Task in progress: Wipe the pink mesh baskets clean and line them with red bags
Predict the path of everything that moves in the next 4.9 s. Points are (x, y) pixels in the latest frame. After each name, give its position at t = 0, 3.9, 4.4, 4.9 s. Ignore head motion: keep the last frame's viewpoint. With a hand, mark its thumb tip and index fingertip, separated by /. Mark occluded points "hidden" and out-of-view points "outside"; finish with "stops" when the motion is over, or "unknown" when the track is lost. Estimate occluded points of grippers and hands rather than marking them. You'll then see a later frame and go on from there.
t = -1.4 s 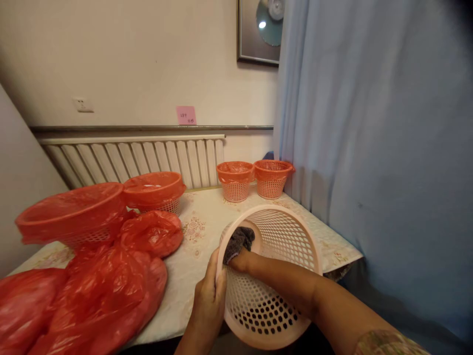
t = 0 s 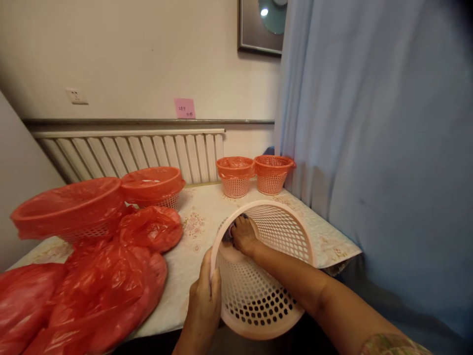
grey cleaning cloth with purple trim: (234, 232) hidden (234, 243) (239, 246)

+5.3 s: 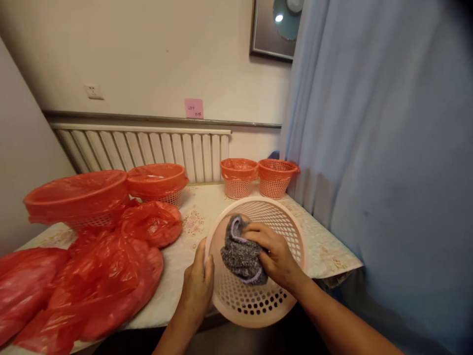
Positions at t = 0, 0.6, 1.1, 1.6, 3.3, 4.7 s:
pink mesh basket without a liner: (256, 261) (261, 260) (256, 263) (239, 248) (236, 240) (234, 243)
grey cleaning cloth with purple trim: (242, 252) (221, 220) (240, 202) (219, 199) hidden (206, 228)
left hand: (209, 256)/(206, 238) (217, 250)/(221, 241) (210, 255)/(210, 238) (196, 238)/(198, 235) (226, 244)/(230, 227) (199, 261)/(197, 261)
right hand: (258, 247)/(239, 238) (228, 225)/(216, 220) (251, 206)/(243, 196) (229, 201)/(220, 194) unknown

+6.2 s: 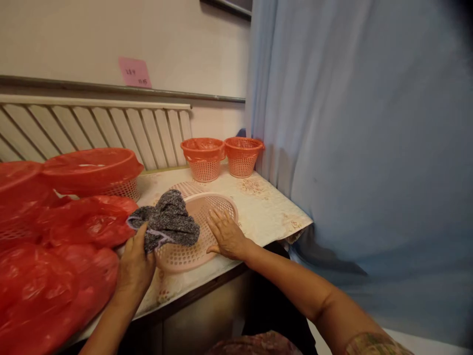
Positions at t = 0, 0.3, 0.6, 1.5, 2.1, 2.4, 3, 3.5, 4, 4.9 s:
pink mesh basket without a liner: (195, 227) (195, 226) (196, 226) (198, 227) (194, 228) (189, 230) (191, 237) (188, 238) (186, 238) (186, 242)
grey cleaning cloth with purple trim: (167, 222) (166, 221) (167, 223) (163, 219) (228, 205) (229, 215) (190, 209) (225, 213) (229, 238) (230, 217)
left hand: (151, 243)/(147, 221) (151, 243)/(147, 221) (151, 244)/(147, 222) (158, 243)/(138, 221) (158, 250)/(161, 247) (151, 258)/(152, 259) (161, 240)/(162, 241) (151, 251)/(155, 250) (142, 254)/(146, 253) (167, 239)/(173, 240)
right hand: (207, 254)/(207, 219) (208, 251)/(207, 218) (211, 234)/(204, 227) (167, 225)/(165, 224) (233, 207)/(232, 204) (234, 216)/(233, 210) (200, 212)/(195, 206) (230, 219)/(227, 215) (230, 235)/(231, 237) (234, 224)/(232, 220)

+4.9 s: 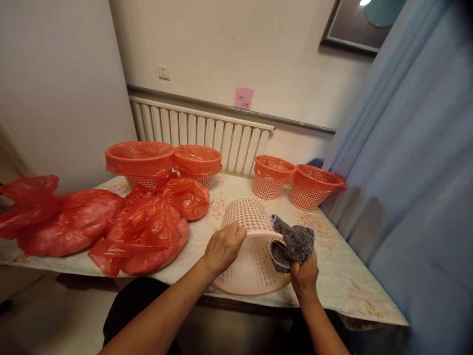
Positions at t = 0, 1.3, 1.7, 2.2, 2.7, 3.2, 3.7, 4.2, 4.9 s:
pink mesh basket without a liner: (250, 247) (243, 236) (257, 238) (260, 236) (263, 238) (260, 237) (263, 240) (259, 240) (261, 237)
grey cleaning cloth with purple trim: (293, 245) (264, 277) (312, 269) (285, 233) (258, 221) (299, 236) (255, 227) (296, 235) (277, 238)
left hand: (237, 235)/(240, 238) (267, 246)/(268, 254) (260, 250)/(262, 259) (245, 247)/(245, 255) (242, 249)/(244, 254) (243, 255)/(242, 265) (241, 258)/(242, 263) (242, 264)/(241, 274) (246, 251)/(248, 259)
right hand: (297, 255)/(294, 249) (266, 291)/(261, 281) (309, 271)/(307, 271) (276, 243)/(276, 234) (257, 237)/(249, 228) (305, 246)/(297, 236) (254, 248)/(247, 243) (299, 244)/(291, 231) (274, 256)/(265, 249)

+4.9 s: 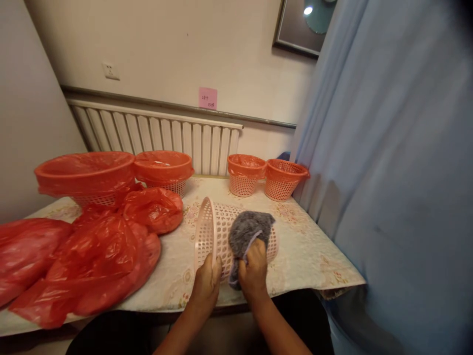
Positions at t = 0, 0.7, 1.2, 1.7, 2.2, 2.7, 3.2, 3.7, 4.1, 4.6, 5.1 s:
grey cleaning cloth with purple trim: (249, 237) (269, 229) (254, 233) (226, 222) (276, 230) (238, 245) (231, 227) (271, 232) (225, 232) (259, 233) (264, 242)
left hand: (219, 258)/(223, 265) (215, 246)/(217, 255) (215, 249)/(219, 255) (214, 262)/(219, 263) (214, 275)/(218, 275) (208, 246)/(215, 251) (209, 265)/(216, 266) (208, 256)/(213, 264) (206, 244)/(211, 248) (209, 238)/(212, 248) (209, 241)/(213, 252)
right hand: (248, 256)/(238, 251) (274, 236)/(267, 228) (252, 249)/(244, 246) (229, 229)/(221, 226) (281, 233)/(277, 232) (236, 269)/(227, 266) (230, 232)/(221, 226) (274, 235)/(269, 230) (219, 249)/(212, 249) (259, 243)/(251, 238) (258, 251)/(253, 247)

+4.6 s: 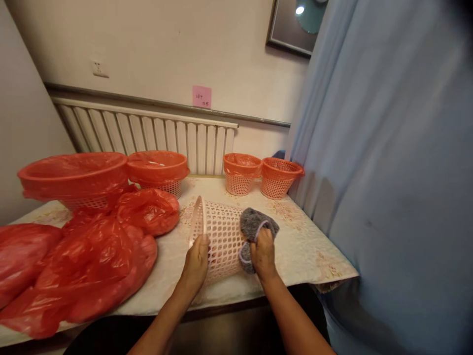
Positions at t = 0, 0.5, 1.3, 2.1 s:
grey cleaning cloth with purple trim: (256, 232) (261, 240) (269, 242) (223, 238)
left hand: (206, 238)/(210, 249) (207, 241)/(211, 252) (210, 271)/(216, 270) (205, 276)/(213, 264)
right hand: (256, 241)/(249, 236) (256, 249)/(251, 245) (270, 247)/(267, 241) (218, 253)/(208, 251)

